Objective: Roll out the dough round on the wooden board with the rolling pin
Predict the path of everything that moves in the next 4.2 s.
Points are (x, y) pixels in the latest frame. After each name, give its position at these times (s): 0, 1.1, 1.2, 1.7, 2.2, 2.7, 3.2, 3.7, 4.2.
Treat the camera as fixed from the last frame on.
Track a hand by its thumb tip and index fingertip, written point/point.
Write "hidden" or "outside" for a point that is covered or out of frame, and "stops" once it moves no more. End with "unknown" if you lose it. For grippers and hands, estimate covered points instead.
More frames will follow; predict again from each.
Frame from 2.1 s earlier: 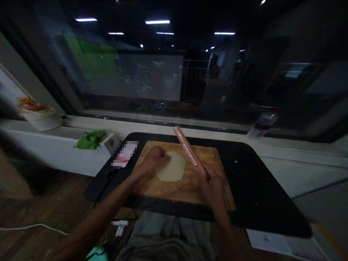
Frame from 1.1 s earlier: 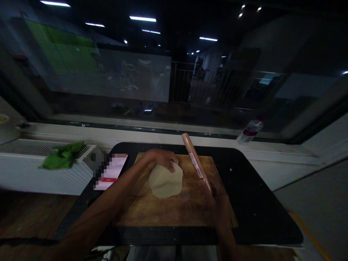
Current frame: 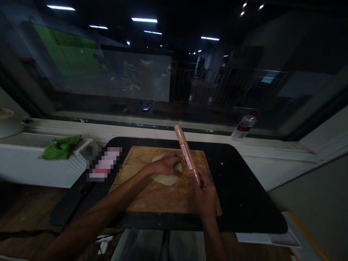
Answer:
left hand: (180, 175)/(185, 165) (183, 176)/(188, 160) (185, 173)/(188, 160) (186, 171)/(186, 166) (186, 168)/(188, 163) (187, 170)/(187, 162) (182, 168)/(186, 163) (184, 171)/(187, 164) (171, 149)/(176, 149)

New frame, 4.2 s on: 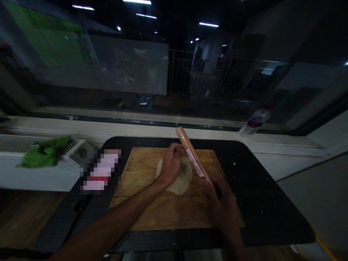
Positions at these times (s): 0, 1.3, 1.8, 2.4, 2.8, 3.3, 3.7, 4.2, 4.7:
wooden rolling pin with red and white label: (197, 163) (178, 166) (176, 168) (176, 177) (176, 164) (175, 172) (173, 165) (175, 169) (174, 168)
left hand: (177, 149)/(183, 149) (168, 150)/(170, 151) (168, 151)/(167, 154) (173, 180)/(165, 172) (169, 170)/(164, 167) (162, 180)/(157, 172) (165, 154)/(159, 162) (167, 169)/(164, 171) (159, 167)/(161, 169)
right hand: (204, 178)/(201, 174) (192, 152)/(191, 158) (189, 158)/(186, 156) (184, 185)/(180, 177) (189, 163)/(185, 162) (185, 180)/(177, 170) (188, 161)/(187, 163) (191, 171)/(184, 168) (192, 171)/(185, 169)

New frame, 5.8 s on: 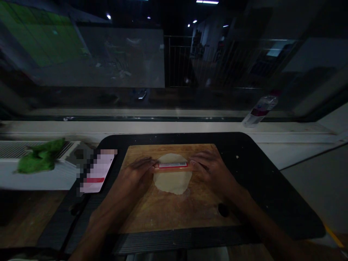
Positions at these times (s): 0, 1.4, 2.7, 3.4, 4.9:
wooden rolling pin with red and white label: (172, 166) (172, 178) (172, 176) (173, 172) (170, 175)
left hand: (153, 167)/(159, 163) (158, 172)/(159, 161) (161, 169)/(162, 161) (162, 166)/(164, 161) (158, 174)/(157, 166)
right hand: (192, 162)/(185, 161) (191, 173)/(187, 164) (188, 174)/(188, 163) (188, 167)/(186, 161) (188, 175)/(187, 162)

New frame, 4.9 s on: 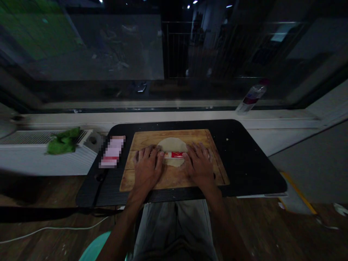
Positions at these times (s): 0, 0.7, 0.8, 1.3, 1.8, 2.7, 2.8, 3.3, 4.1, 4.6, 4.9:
left hand: (162, 153)/(161, 148) (161, 153)/(162, 151) (161, 153)/(162, 151) (161, 154)/(161, 151) (161, 154)/(162, 148) (164, 155)/(164, 148) (164, 160)/(164, 151) (165, 153)/(166, 147) (166, 154)/(166, 148) (166, 154)/(166, 146) (167, 151)/(167, 143)

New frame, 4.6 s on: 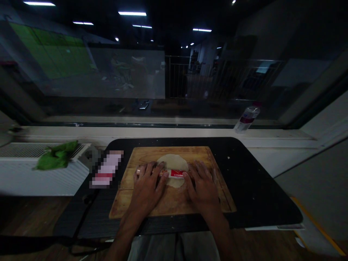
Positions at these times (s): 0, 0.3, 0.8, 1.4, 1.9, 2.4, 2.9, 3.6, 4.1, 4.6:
wooden rolling pin with red and white label: (174, 173) (174, 171) (172, 178) (173, 171) (171, 185) (173, 174) (172, 182) (174, 175) (173, 181) (174, 181)
left hand: (163, 173)/(163, 164) (164, 168)/(165, 160) (162, 182)/(164, 171) (164, 168)/(165, 162) (161, 188)/(163, 176) (163, 170)/(164, 163) (161, 184)/(163, 172) (164, 176)/(165, 167) (163, 183)/(165, 170) (163, 184)/(165, 171)
right hand: (186, 173)/(186, 165) (186, 167)/(186, 162) (188, 175)/(187, 166) (185, 166)/(185, 159) (188, 188)/(187, 172) (186, 170)/(185, 163) (188, 188)/(188, 172) (187, 173)/(186, 166) (187, 179)/(188, 167) (187, 178)/(187, 168)

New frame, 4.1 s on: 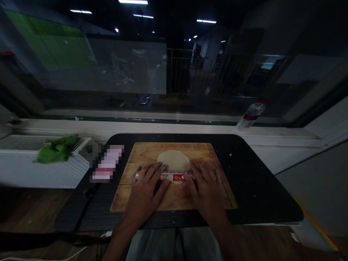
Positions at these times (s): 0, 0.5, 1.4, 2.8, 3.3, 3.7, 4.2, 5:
wooden rolling pin with red and white label: (174, 177) (175, 177) (175, 174) (174, 174) (176, 171) (175, 172) (175, 171) (176, 169)
right hand: (188, 176)/(189, 164) (189, 175)/(189, 164) (187, 176)/(188, 163) (189, 178)/(189, 163) (188, 173)/(188, 163) (189, 175)/(189, 164) (185, 175)/(187, 162) (181, 173)/(185, 159)

